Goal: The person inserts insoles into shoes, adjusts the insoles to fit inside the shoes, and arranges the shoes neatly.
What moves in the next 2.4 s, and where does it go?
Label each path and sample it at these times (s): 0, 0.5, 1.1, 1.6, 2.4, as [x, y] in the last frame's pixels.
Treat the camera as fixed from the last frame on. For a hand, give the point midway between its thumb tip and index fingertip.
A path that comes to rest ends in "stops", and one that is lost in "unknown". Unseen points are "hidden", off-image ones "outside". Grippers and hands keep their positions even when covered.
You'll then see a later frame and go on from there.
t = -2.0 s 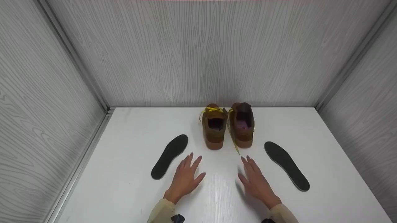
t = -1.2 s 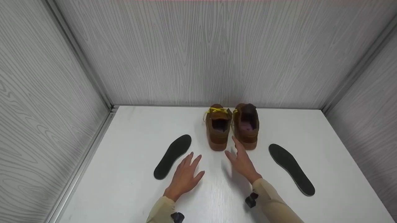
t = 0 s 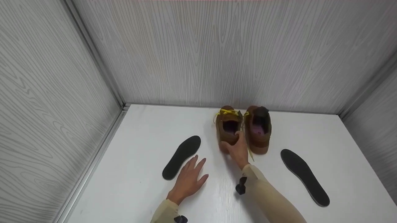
brown shoe with yellow laces: [229, 128] [236, 138] [240, 160] [238, 164] [239, 166]
left hand: [204, 164] [207, 167] [214, 178] unknown
right hand: [227, 135] [236, 150] [244, 176] [241, 179] [249, 151]

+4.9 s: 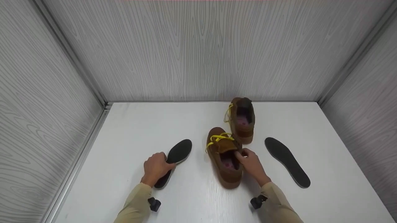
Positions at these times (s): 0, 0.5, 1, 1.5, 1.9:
black insole: [172, 163] [172, 162] [182, 165] [209, 183] [221, 175]
left hand: [168, 160] [168, 160] [177, 162] [206, 181] [214, 170]

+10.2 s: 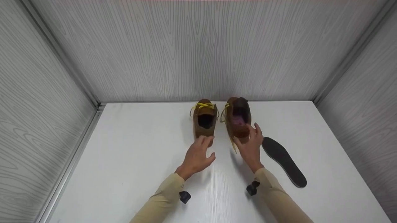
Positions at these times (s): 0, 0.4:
left hand: [211, 142] [212, 151]

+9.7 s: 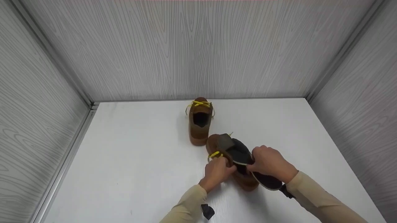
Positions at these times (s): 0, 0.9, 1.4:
black insole: [252, 167] [244, 168] [241, 170]
right hand: [250, 163] [232, 155] [228, 155]

